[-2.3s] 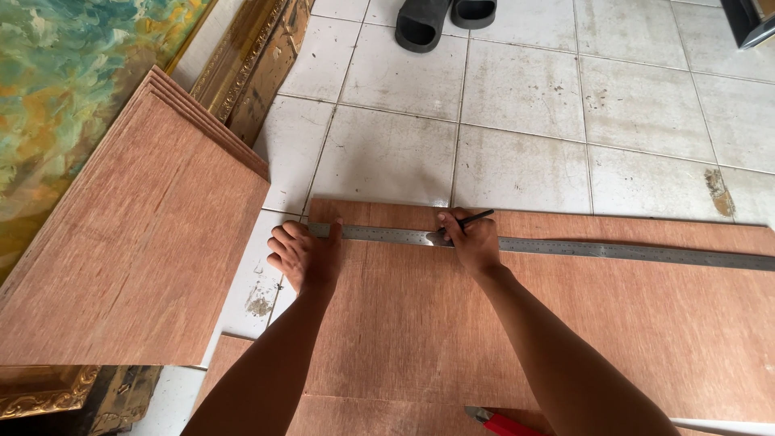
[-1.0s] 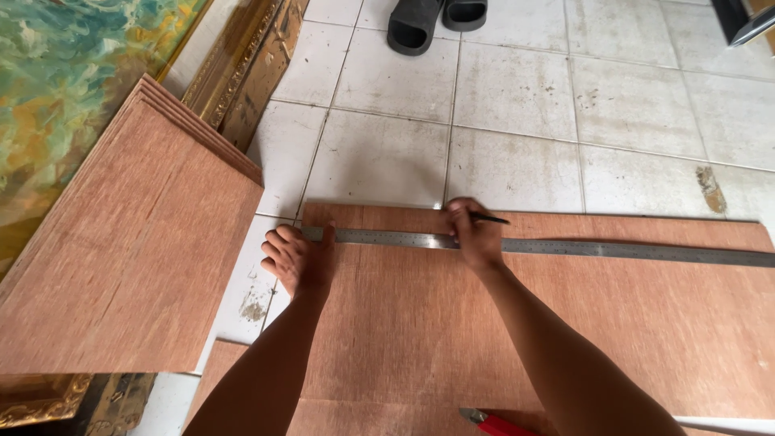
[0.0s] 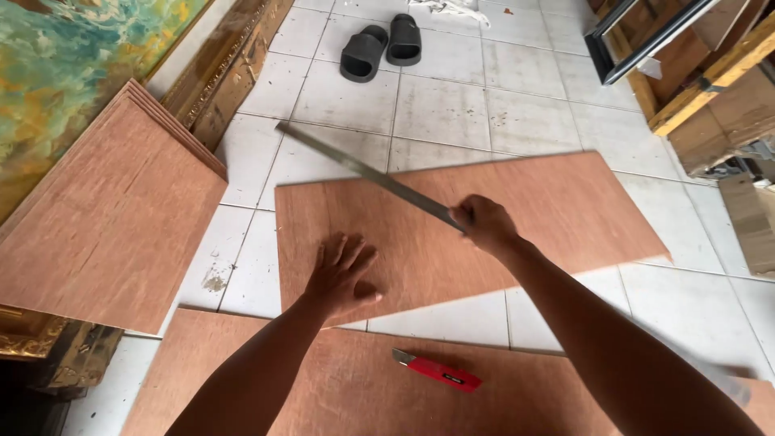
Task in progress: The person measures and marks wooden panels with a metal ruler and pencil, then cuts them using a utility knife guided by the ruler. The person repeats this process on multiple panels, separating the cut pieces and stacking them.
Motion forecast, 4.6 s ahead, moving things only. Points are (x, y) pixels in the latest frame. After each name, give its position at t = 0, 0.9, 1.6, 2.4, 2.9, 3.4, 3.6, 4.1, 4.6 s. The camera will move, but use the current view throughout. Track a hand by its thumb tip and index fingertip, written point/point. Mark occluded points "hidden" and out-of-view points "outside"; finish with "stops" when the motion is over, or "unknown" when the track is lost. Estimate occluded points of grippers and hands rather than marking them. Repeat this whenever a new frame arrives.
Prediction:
long metal ruler: (446, 214) (370, 286) (376, 290) (372, 286) (367, 265) (364, 255) (365, 255) (366, 256) (367, 264)
black pencil: hidden (437, 289) (498, 329) stops
red utility knife: (438, 371) (438, 371) (428, 296) (395, 324) (397, 337) (396, 340) stops
long plywood panel: (460, 233) (443, 235) stops
left hand: (375, 299)/(376, 255) (345, 311)/(331, 270) (365, 325)/(362, 282) (357, 341)/(355, 308) (365, 263)/(350, 225) (367, 254)/(353, 211) (367, 253)/(353, 210) (367, 257)/(354, 209) (365, 273)/(352, 211)
right hand: (451, 214)/(458, 216) (433, 293)/(437, 280) (419, 322)/(428, 310) (380, 338)/(394, 316) (378, 352)/(397, 322) (383, 350)/(395, 320) (382, 350)/(395, 320) (380, 352)/(394, 320) (385, 351)/(394, 333)

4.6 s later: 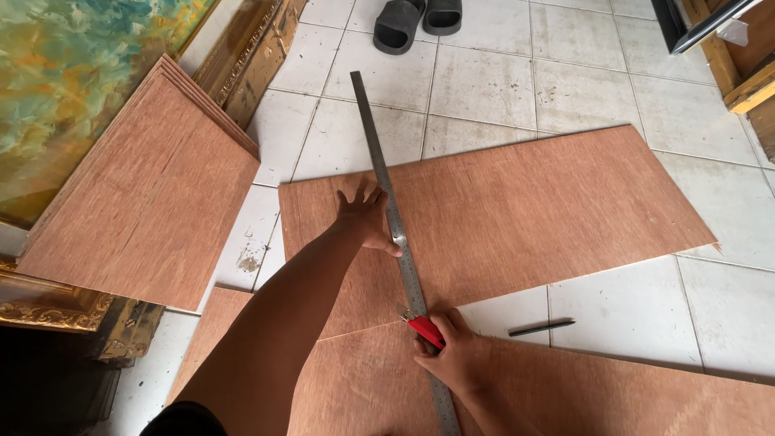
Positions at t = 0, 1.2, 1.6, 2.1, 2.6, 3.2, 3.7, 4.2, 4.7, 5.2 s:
long metal ruler: (402, 249) (400, 239) (398, 222) (394, 216) (394, 228) (400, 250) (401, 259) (406, 261) (415, 276) (415, 276)
red utility knife: (426, 331) (479, 265) (427, 196) (395, 180) (402, 206) (416, 260) (433, 326) (465, 338) (469, 301) (473, 303)
left hand: (399, 259)/(387, 192) (400, 263)/(387, 193) (406, 261)/(388, 197) (405, 260)/(387, 197) (405, 261)/(387, 197) (403, 264)/(386, 199) (401, 269)/(389, 199) (402, 257)/(386, 202) (471, 311)/(481, 296) (472, 327)/(477, 287)
right hand: (419, 340)/(429, 323) (471, 261)/(458, 264) (417, 196)/(421, 199) (389, 185)/(399, 189) (394, 214)/(407, 219) (413, 273)/(423, 276) (428, 338)/(436, 341) (450, 351)/(454, 341) (477, 309)/(479, 297) (479, 318)/(475, 306)

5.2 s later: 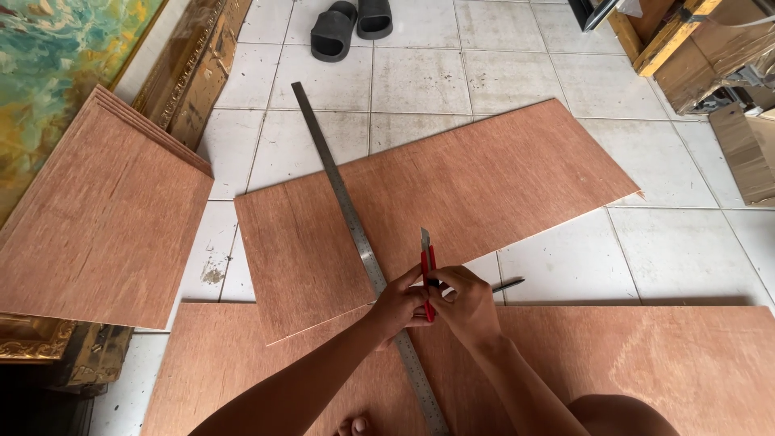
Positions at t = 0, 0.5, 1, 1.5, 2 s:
right hand: (430, 286)/(425, 275) (428, 296)/(419, 285) (422, 287)/(427, 281) (428, 285)/(444, 293) (434, 287)/(447, 295)

